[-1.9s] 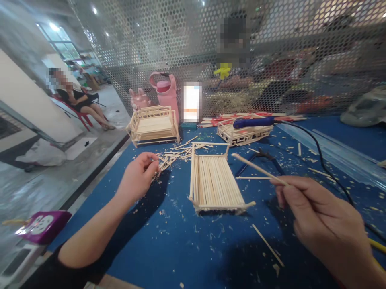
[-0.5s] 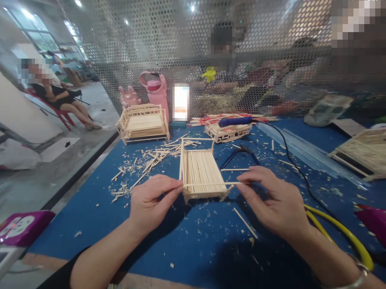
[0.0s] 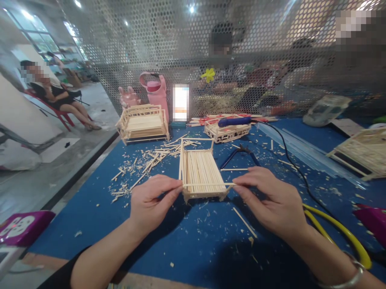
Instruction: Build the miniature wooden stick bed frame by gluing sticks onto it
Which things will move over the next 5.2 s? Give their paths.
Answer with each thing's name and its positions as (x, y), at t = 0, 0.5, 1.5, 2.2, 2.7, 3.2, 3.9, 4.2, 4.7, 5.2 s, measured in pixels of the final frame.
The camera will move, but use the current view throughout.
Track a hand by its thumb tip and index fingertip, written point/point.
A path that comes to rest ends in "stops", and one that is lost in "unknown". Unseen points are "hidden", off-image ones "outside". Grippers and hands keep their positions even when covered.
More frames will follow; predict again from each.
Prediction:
thin wooden stick: (208, 185) (207, 185) (247, 200) (241, 240) (278, 267) outside (265, 214) (262, 224) (271, 244) (255, 259)
blue-handled pliers: (241, 153) (241, 153) (241, 153) (243, 154) (271, 141) (335, 221) (285, 229) (286, 233) (308, 252) (233, 165)
left hand: (180, 186)/(186, 187) (180, 187)/(185, 187) (244, 207)/(244, 203) (237, 245)/(231, 265) unknown
right hand: (237, 184)/(233, 187) (236, 184)/(231, 188) (261, 204)/(249, 208) (261, 167)/(259, 173) (281, 147)/(280, 154) (329, 279)/(269, 223) (313, 271)/(266, 227) (297, 256)/(269, 232) (306, 252)/(303, 272) unknown

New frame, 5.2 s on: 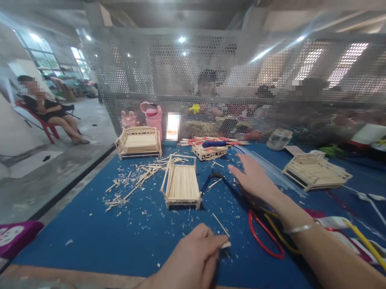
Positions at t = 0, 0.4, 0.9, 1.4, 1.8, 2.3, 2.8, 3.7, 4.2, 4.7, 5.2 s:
thin wooden stick: (224, 246) (215, 233) (199, 179) (185, 194) (183, 195) (185, 195) (189, 192) (186, 196) stops
left hand: (215, 249)/(230, 252) (209, 243)/(221, 225) (153, 164)/(153, 159) (155, 182)/(158, 179) (166, 199)/(168, 182) (167, 195)/(172, 195) (167, 192)/(171, 192) (169, 197)/(170, 182) (169, 198)/(170, 181) (169, 196)/(170, 194) (169, 195)/(170, 195)

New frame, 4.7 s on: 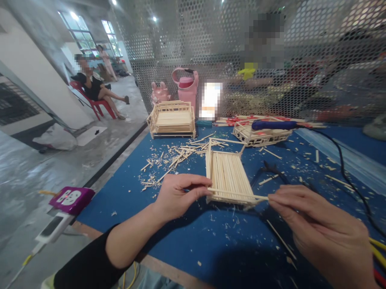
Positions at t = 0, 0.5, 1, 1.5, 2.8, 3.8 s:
thin wooden stick: (238, 193) (238, 193) (236, 185) (236, 191) stops
right hand: (273, 199)/(265, 202) (268, 197)/(262, 200) (268, 196)/(262, 186) (271, 199)/(258, 196) (270, 198)/(265, 200) (269, 196)/(261, 197)

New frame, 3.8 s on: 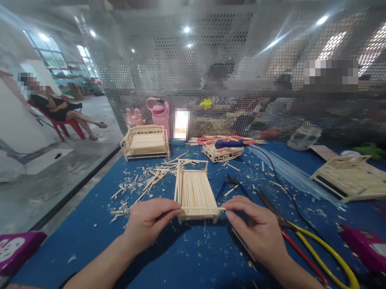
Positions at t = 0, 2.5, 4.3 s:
thin wooden stick: (203, 209) (273, 232) (248, 260)
shears with red and yellow handles: (285, 226) (310, 272) (259, 191)
left hand: (180, 208)/(182, 210) (280, 234)/(290, 254) (244, 275)/(256, 260)
right hand: (227, 209)/(221, 211) outside/(290, 256) (269, 205)/(266, 204)

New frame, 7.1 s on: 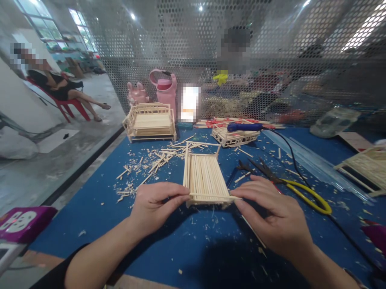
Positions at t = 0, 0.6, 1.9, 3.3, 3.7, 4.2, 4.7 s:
thin wooden stick: (212, 196) (209, 197) (212, 194) (213, 192) (213, 190) outside (253, 223)
left hand: (189, 194)/(191, 196) (191, 199)/(187, 191) (185, 195)/(191, 194) (184, 191)/(189, 192) (185, 190)/(189, 192) (214, 250)/(207, 215) (253, 215)/(261, 234)
right hand: (237, 197)/(231, 198) (238, 199)/(230, 200) (239, 194)/(234, 200) (238, 196)/(233, 198) (236, 197)/(232, 195) (283, 274)/(277, 288) (284, 195)/(283, 177)

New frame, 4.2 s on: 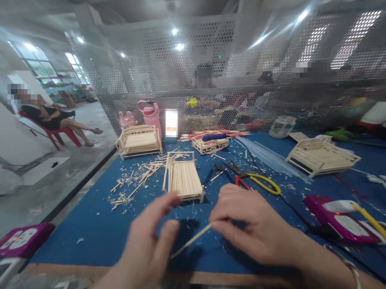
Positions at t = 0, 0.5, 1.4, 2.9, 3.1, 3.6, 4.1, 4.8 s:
thin wooden stick: (194, 238) (217, 207) (231, 198) (224, 236) (212, 236) (186, 192) (188, 193) (185, 190)
shears with red and yellow handles: (244, 176) (243, 177) (272, 223) (250, 183) (246, 181) (229, 178) stops
left hand: (178, 217)/(177, 199) (216, 201)/(223, 214) (238, 198)/(241, 215) (221, 233)/(232, 222) (210, 233)/(221, 225) (176, 187)/(180, 172) (167, 199)/(167, 177) (172, 196)/(172, 187)
right hand: (211, 217)/(212, 230) (249, 189)/(249, 175) (256, 230)/(250, 216) (244, 184)/(255, 194) (247, 186)/(255, 192) (208, 187)/(202, 193) (207, 186)/(204, 189) (203, 186)/(201, 189)

